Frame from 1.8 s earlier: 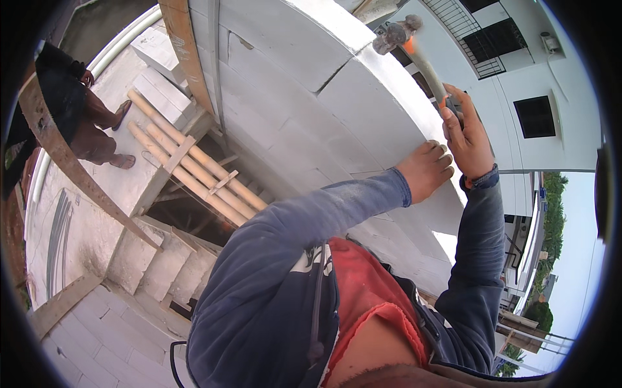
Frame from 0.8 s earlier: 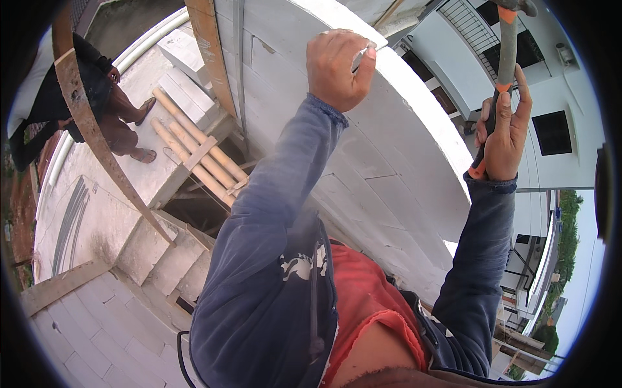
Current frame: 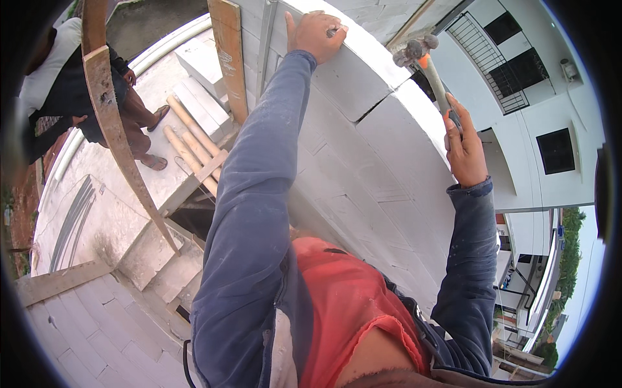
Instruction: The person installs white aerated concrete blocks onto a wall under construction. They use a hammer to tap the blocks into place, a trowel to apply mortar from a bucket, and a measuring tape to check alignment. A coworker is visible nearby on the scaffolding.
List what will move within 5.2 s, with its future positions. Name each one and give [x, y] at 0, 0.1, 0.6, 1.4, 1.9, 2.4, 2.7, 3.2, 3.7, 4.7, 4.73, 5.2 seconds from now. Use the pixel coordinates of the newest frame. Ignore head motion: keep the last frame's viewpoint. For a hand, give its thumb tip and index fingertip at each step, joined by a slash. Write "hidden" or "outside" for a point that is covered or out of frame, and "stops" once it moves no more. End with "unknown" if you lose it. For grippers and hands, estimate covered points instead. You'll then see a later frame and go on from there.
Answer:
hammer with orange and black handle: [437, 89] [467, 107] [496, 208] [464, 330] [448, 291] [449, 287] [443, 296] [463, 334] [501, 232] [478, 205] [478, 206] [489, 216]
left hand: [345, 32]/[339, 24] [347, 33]/[340, 23] [337, 30]/[331, 22] [459, 164]/[447, 146] [456, 157]/[444, 142] [457, 159]/[446, 146] [446, 149]/[441, 139] [470, 220]/[483, 210] [398, 273]/[404, 262] [448, 266]/[454, 261] [448, 267]/[454, 261] [432, 280]/[435, 273]
right hand: [450, 119]/[449, 98] [473, 142]/[474, 121] [489, 239]/[494, 219] [468, 325]/[467, 326] [438, 294]/[440, 287] [434, 291]/[438, 281] [432, 298]/[435, 292] [452, 330]/[455, 332] [497, 240]/[503, 234] [484, 228]/[489, 219] [484, 227]/[489, 219] [487, 235]/[497, 225]

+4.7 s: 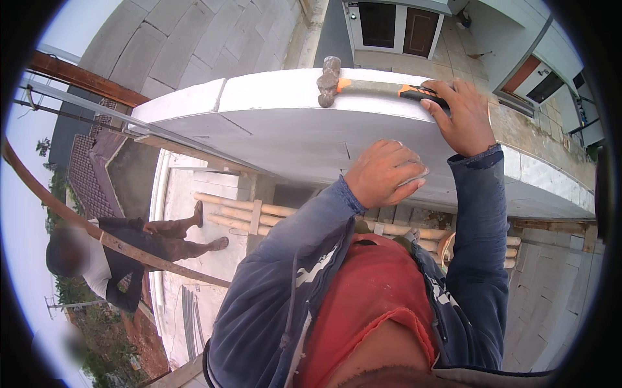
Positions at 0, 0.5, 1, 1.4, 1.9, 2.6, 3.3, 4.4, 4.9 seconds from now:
hammer with orange and black handle: [389, 89] [407, 87] [454, 96] [454, 96] [454, 96] [454, 96] hidden hidden hidden
left hand: [417, 184]/[419, 172] [431, 203]/[430, 193] [474, 151]/[479, 147] [494, 170]/[503, 166] [512, 180]/[527, 159] [501, 181]/[517, 167] [510, 182]/[508, 150] [538, 163]/[532, 148] [535, 158]/[526, 143]
right hand: [427, 101]/[428, 85] [441, 105]/[446, 81] [495, 207]/[498, 190] [465, 242]/[466, 234] [450, 296]/[451, 298] [451, 294]/[449, 295] [547, 273]/[547, 273] unknown

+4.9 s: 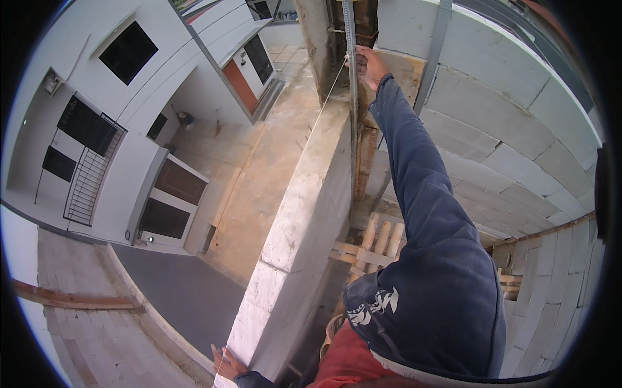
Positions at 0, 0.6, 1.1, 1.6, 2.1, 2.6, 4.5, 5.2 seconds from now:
right hand: [361, 48]/[352, 48] [355, 47]/[347, 48] [354, 48]/[348, 47] [358, 47]/[349, 46] [359, 48]/[351, 46] [350, 54]/[352, 49] unknown

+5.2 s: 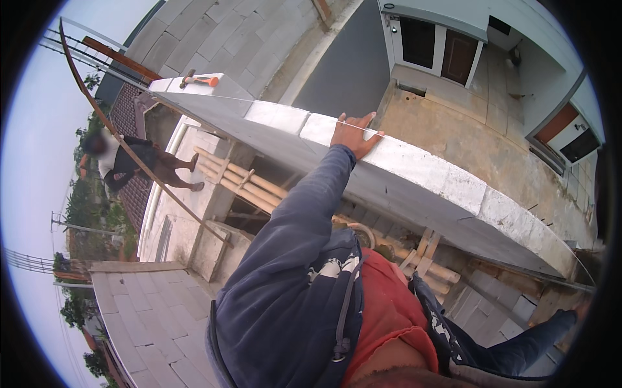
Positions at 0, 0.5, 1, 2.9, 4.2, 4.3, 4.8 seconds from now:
left hand: [382, 134]/[372, 113] [372, 132]/[367, 112] [364, 125]/[362, 106] [378, 158]/[383, 135] [345, 237]/[341, 235] [344, 244]/[340, 241] [351, 243]/[350, 240]

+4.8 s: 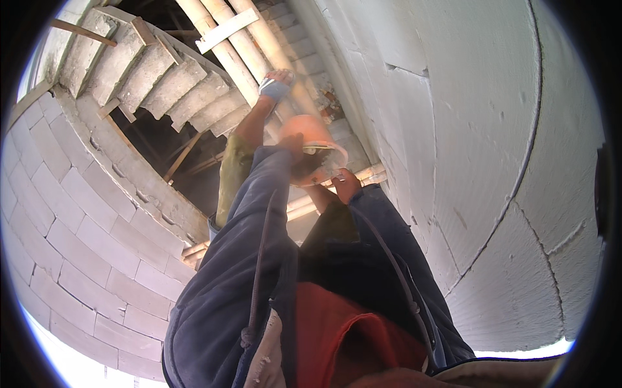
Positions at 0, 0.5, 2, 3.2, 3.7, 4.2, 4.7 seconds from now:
orange mortar bucket with yellow handle: [311, 151] [327, 118] hidden hidden hidden hidden hidden
mortar trowel with pale handle: [328, 172] [351, 122] [80, 58] [283, 387] outside hidden hidden
left hand: [300, 147]/[299, 138] [296, 120]/[291, 110] unknown
right hand: [332, 177]/[336, 170] [351, 137]/[354, 118] [259, 276]/[202, 89] [343, 380]/[350, 369] outside/[249, 387] unknown

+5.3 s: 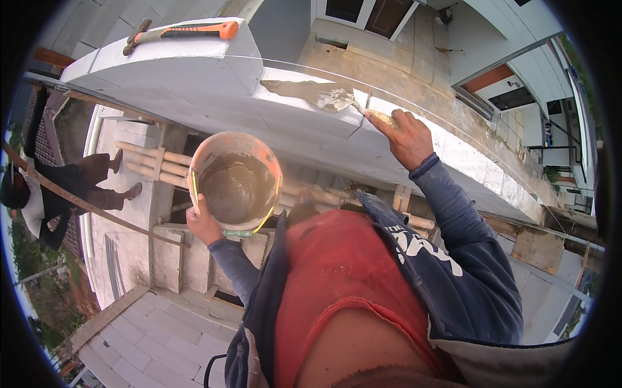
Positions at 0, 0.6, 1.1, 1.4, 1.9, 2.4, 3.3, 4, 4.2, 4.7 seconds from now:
orange mortar bucket with yellow handle: [235, 183] [248, 176] [286, 178] [295, 181] [304, 187] [289, 191] [297, 187] [339, 198] [339, 199] [354, 200]
mortar trowel with pale handle: [350, 103] [384, 147] [314, 159] [311, 182] [319, 215] [410, 131] [423, 174] [339, 203] [334, 219] [367, 209]
left hand: [200, 195]/[204, 209] [211, 182]/[211, 198] [242, 183]/[237, 201] [263, 181]/[253, 197] [275, 183]/[262, 204] [246, 196]/[244, 216] [255, 191]/[251, 208] [315, 200]/[303, 212] [314, 200]/[303, 216] [341, 201]/[328, 218]
right hand: [393, 129]/[368, 112] [404, 182]/[393, 164] [352, 180]/[338, 163] [347, 197]/[330, 184] [344, 205]/[332, 210] [433, 164]/[425, 140] [437, 203]/[435, 190] [369, 220]/[353, 210] [359, 231]/[342, 219] [383, 210]/[372, 212]

